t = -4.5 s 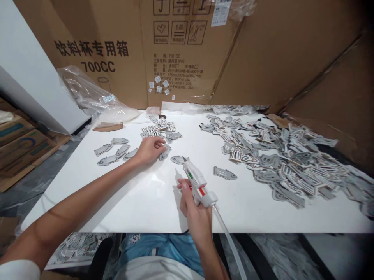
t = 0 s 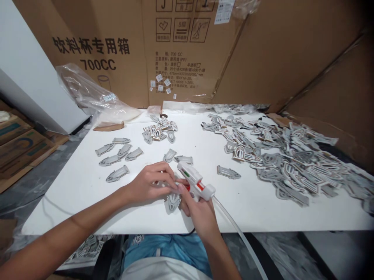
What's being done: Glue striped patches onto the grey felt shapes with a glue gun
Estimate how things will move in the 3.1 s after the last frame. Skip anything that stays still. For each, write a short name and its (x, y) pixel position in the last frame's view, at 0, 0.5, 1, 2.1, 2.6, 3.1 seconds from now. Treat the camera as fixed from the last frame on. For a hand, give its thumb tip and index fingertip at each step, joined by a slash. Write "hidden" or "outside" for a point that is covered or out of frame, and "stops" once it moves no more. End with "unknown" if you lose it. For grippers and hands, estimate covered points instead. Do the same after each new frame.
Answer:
white hot glue gun: (195, 180) (198, 181) (202, 181) (189, 187) (188, 189) hidden
grey pointed felt shape: (173, 201) (172, 196) (177, 194) (166, 167) stops
left hand: (177, 190)/(179, 190) (173, 173)/(169, 173) (170, 175)/(173, 185) (170, 163)/(163, 169) stops

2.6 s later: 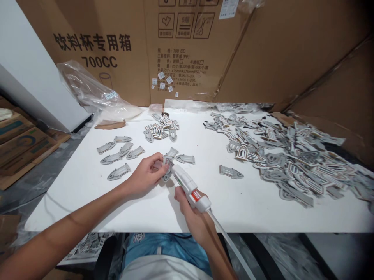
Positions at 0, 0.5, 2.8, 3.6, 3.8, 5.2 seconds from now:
grey pointed felt shape: (167, 168) (167, 168) (161, 157) (165, 161) (164, 161) (164, 165)
left hand: (173, 164)/(164, 169) (172, 164)/(164, 170) (166, 157)/(160, 156) (168, 160)/(161, 159) (168, 161)/(159, 161) (169, 165)/(159, 164)

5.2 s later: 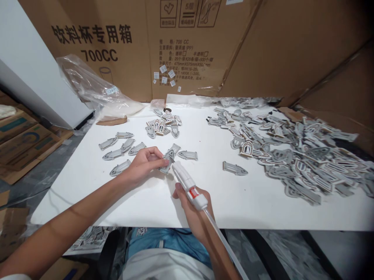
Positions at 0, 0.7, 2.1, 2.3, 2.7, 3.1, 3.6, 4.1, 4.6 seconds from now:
white hot glue gun: (189, 185) (190, 182) (227, 187) (228, 188) (229, 186) (229, 187) (224, 183) (223, 183) (218, 181)
grey pointed felt shape: (167, 161) (167, 155) (194, 144) stops
grey pointed felt shape: (175, 131) (175, 131) hidden hidden hidden (180, 135) (188, 177) (186, 180) (187, 181)
left hand: (172, 161)/(162, 160) (169, 158)/(161, 158) (195, 140)/(195, 142) (198, 143)/(197, 142) (181, 133)/(172, 132) (180, 139)/(177, 136) (184, 184)/(185, 173) (177, 166)/(186, 169) (182, 179)/(189, 180)
right hand: (177, 183)/(176, 199) (179, 181)/(176, 187) (209, 179)/(196, 185) (209, 179)/(196, 185) (211, 178)/(198, 184) (210, 179)/(198, 184) (199, 177)/(198, 178) (198, 175)/(199, 177) (195, 176)/(194, 179)

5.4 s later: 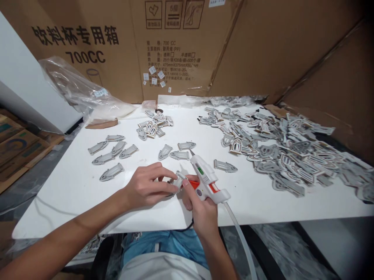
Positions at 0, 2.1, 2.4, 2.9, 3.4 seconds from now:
white hot glue gun: (206, 179) (190, 183) (185, 185) stops
grey pointed felt shape: (176, 183) (162, 162) stops
left hand: (172, 189)/(177, 191) (168, 161)/(161, 159) stops
right hand: (185, 177)/(186, 179) (175, 182)/(170, 188) (171, 182)/(167, 189) (171, 182)/(167, 191) (172, 180)/(169, 195)

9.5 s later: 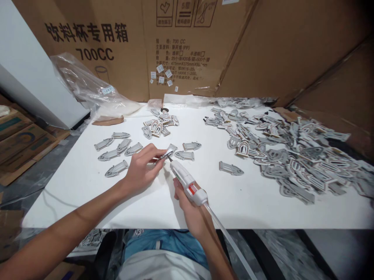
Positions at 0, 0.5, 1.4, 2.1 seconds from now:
white hot glue gun: (188, 183) (204, 190) (234, 197) (229, 191)
grey pointed felt shape: (192, 146) (192, 146) (191, 146) (190, 156)
grey pointed felt shape: (166, 156) (165, 154) (195, 177) (195, 177)
left hand: (164, 159)/(169, 154) (167, 155)/(166, 145) (193, 152)/(192, 146) (193, 160)/(186, 154)
right hand: (176, 180)/(177, 190) (186, 183)/(182, 190) (213, 184)/(203, 192) (209, 182)/(201, 184)

